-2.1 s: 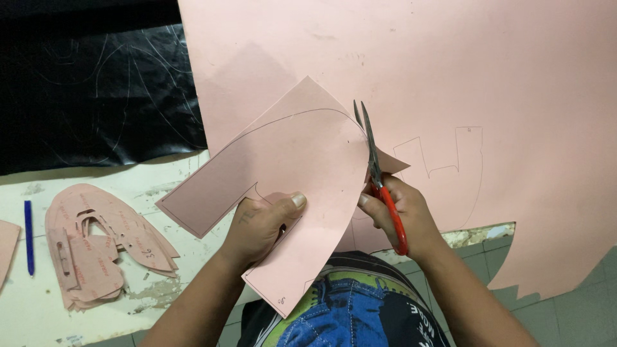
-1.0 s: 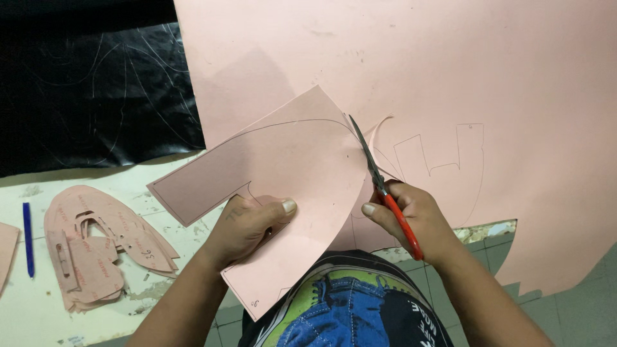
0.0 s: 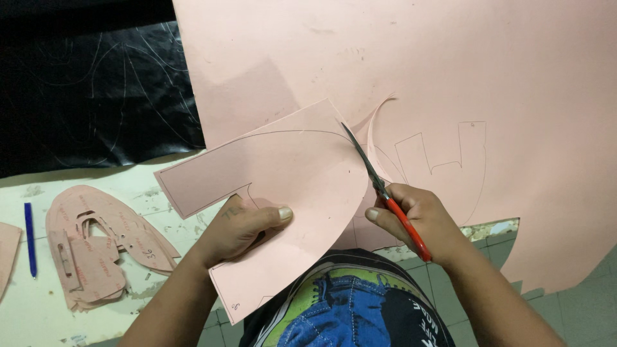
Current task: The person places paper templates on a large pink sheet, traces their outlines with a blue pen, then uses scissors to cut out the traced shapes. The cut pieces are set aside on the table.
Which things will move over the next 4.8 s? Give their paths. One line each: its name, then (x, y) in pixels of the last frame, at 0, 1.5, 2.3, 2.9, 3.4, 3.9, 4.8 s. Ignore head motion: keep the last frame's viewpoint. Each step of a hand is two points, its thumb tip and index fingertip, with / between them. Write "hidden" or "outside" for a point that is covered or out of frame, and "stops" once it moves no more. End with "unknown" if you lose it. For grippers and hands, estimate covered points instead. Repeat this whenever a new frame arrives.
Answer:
red-handled scissors: (382, 190) (373, 186) (370, 186) (373, 187) stops
pink U-shaped traced paper piece: (301, 183) (294, 154) (287, 150) (289, 151) (288, 149) (287, 148) (299, 159)
left hand: (286, 212)/(286, 227) (311, 189)/(333, 203) (303, 185)/(319, 197) (300, 189)/(315, 197) (297, 185)/(310, 192) (292, 185)/(303, 198) (298, 195)/(310, 204)
right hand: (371, 214)/(384, 219) (349, 201)/(345, 193) (349, 203)/(352, 200) (356, 207)/(359, 206) (358, 210)/(365, 214) (359, 212)/(368, 218) (361, 210)/(365, 214)

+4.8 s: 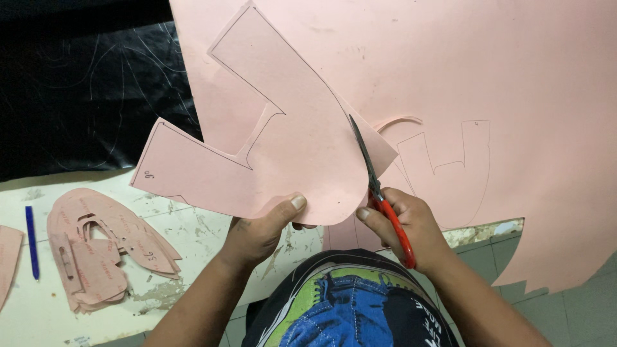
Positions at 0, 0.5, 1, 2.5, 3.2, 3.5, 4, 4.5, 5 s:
pink U-shaped traced paper piece: (299, 162) (301, 166) (302, 167) (309, 178) (307, 179) (306, 180) (313, 190) (309, 190) (311, 195)
left hand: (298, 199)/(310, 207) (298, 206)/(309, 208) (297, 204)/(306, 209) (292, 208)/(308, 203) (290, 207)/(303, 201) (289, 207)/(300, 198) (295, 218)/(305, 206) (289, 218)/(298, 198) (291, 221)/(299, 204)
right hand: (362, 213)/(366, 217) (357, 209)/(359, 204) (361, 213)/(365, 218) (366, 204)/(361, 199) (371, 213)/(361, 209) (364, 211)/(361, 210) (365, 204)/(361, 198) (365, 205)/(367, 209) (368, 202)/(367, 202)

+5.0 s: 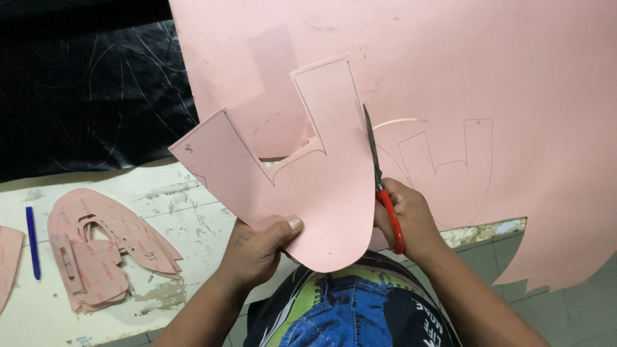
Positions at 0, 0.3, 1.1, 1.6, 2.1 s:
red-handled scissors: (379, 181) (383, 180) (376, 195) (368, 188) (367, 189)
pink U-shaped traced paper piece: (312, 196) (318, 204) (319, 202) (310, 225) (312, 225)
left hand: (292, 221)/(301, 204) (297, 230)/(304, 212) (252, 194)/(187, 158) (313, 157)/(312, 137) (312, 159)/(313, 139)
right hand: (369, 202)/(368, 202) (368, 198)/(370, 196) (373, 215)/(371, 208) (356, 209)/(359, 201) (351, 204)/(353, 198)

